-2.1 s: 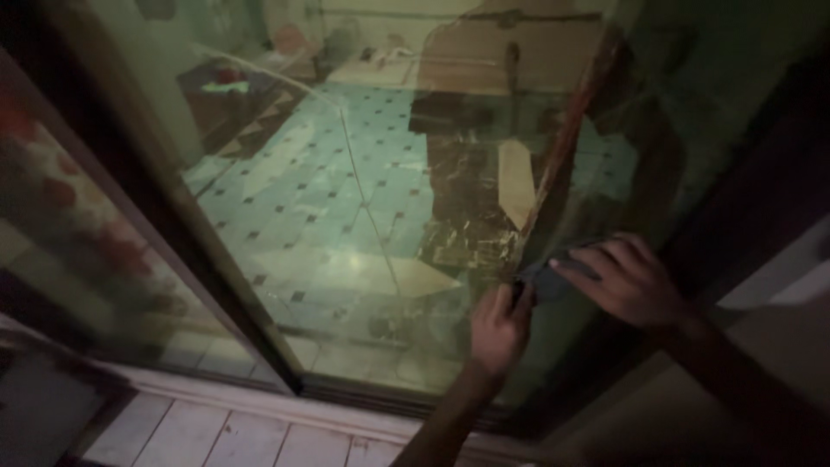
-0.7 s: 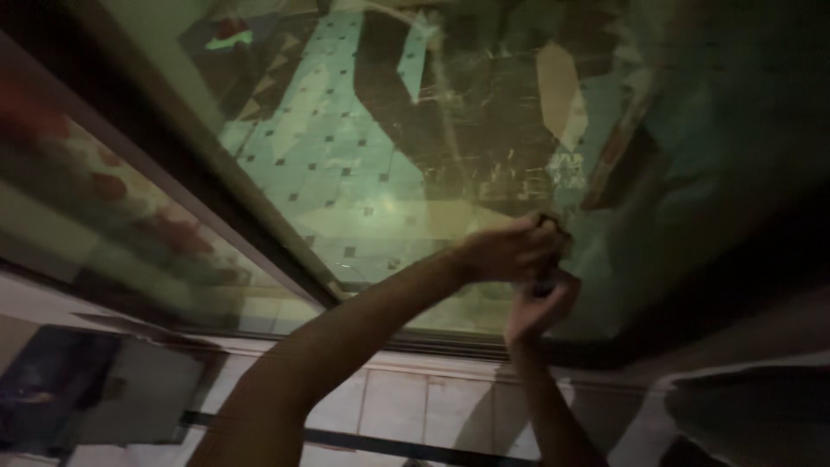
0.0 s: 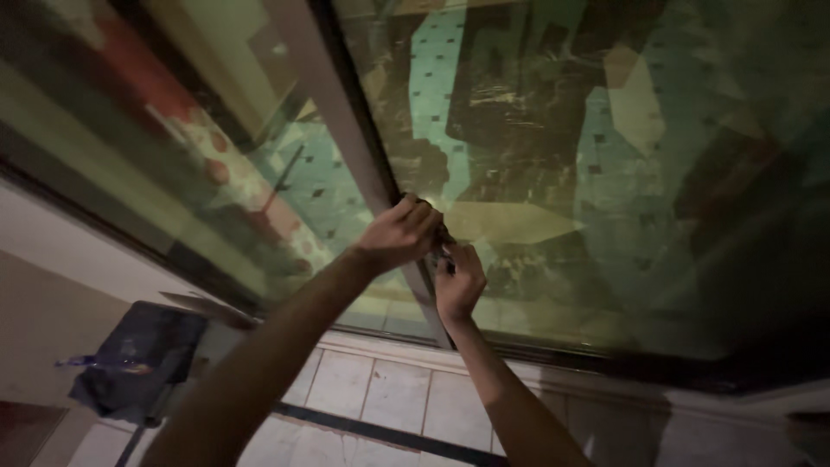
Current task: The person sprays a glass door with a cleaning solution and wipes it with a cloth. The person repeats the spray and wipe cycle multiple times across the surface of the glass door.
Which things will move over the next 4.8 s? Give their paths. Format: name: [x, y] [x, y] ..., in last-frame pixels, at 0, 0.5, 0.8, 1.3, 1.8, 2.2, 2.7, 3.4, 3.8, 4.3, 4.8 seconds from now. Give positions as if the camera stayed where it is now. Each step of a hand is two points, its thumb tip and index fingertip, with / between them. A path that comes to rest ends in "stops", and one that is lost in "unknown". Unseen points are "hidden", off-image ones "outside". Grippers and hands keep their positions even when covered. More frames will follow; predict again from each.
dark grey cloth: [442, 241] [450, 245] [531, 231] [772, 173] outside [798, 209] [744, 265] [630, 345] [623, 336] [691, 277] hidden
left hand: [432, 228]/[428, 221] [432, 236]/[432, 233] [487, 232]/[508, 216] [683, 186]/[735, 156] [777, 210]/outside [738, 214]/[771, 196] [684, 275]/[697, 270] [583, 351]/[594, 337] [585, 343]/[593, 331] [627, 273]/[627, 263] [621, 85]/[682, 64]
right hand: [444, 255]/[448, 243] [464, 265]/[460, 252] [578, 250]/[559, 225] outside/[827, 172] outside outside [805, 280]/[804, 266] [677, 347]/[666, 345] [663, 342]/[653, 336] [754, 305]/[729, 286] [829, 36]/[812, 43]

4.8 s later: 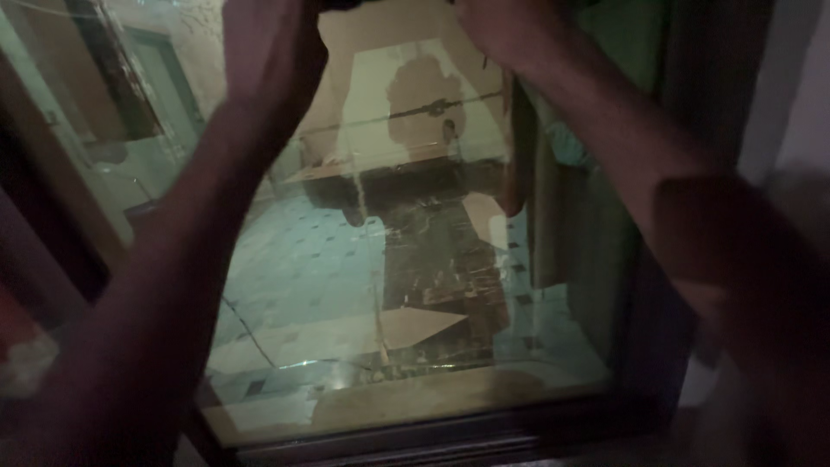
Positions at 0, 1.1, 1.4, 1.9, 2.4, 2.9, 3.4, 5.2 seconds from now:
dark grey cloth: hidden [472, 425] [467, 427] [369, 185] [289, 8] [366, 281] [392, 365] [150, 84]
left hand: [301, 20]/outside [437, 442]/[446, 410] [438, 445]/[446, 416] [312, 210]/[326, 183] [222, 31]/outside [332, 299]/[336, 270] [363, 398]/[370, 365] [80, 117]/[96, 75]
right hand: outside/[465, 8] [510, 424]/[486, 403] [502, 428]/[479, 408] [424, 180]/[391, 165] outside [425, 271]/[388, 263] [436, 370]/[408, 349] unknown

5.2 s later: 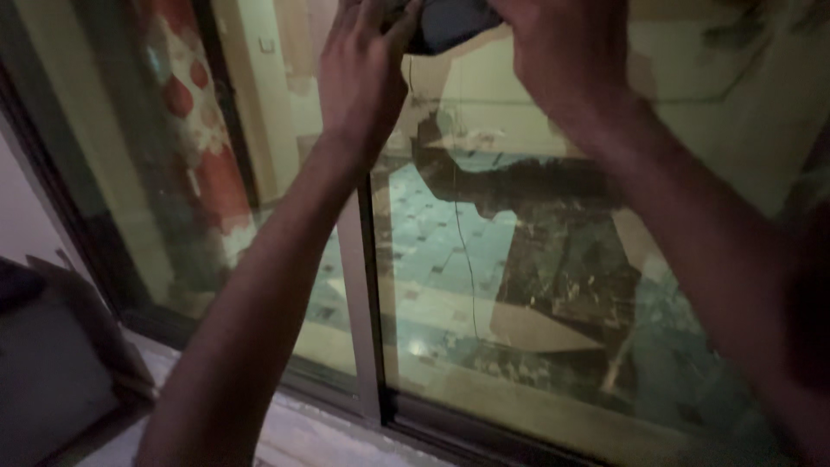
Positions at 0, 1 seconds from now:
dark grey cloth: [453, 21] [529, 399]
left hand: [385, 43]/[417, 5] [527, 447]/[522, 414]

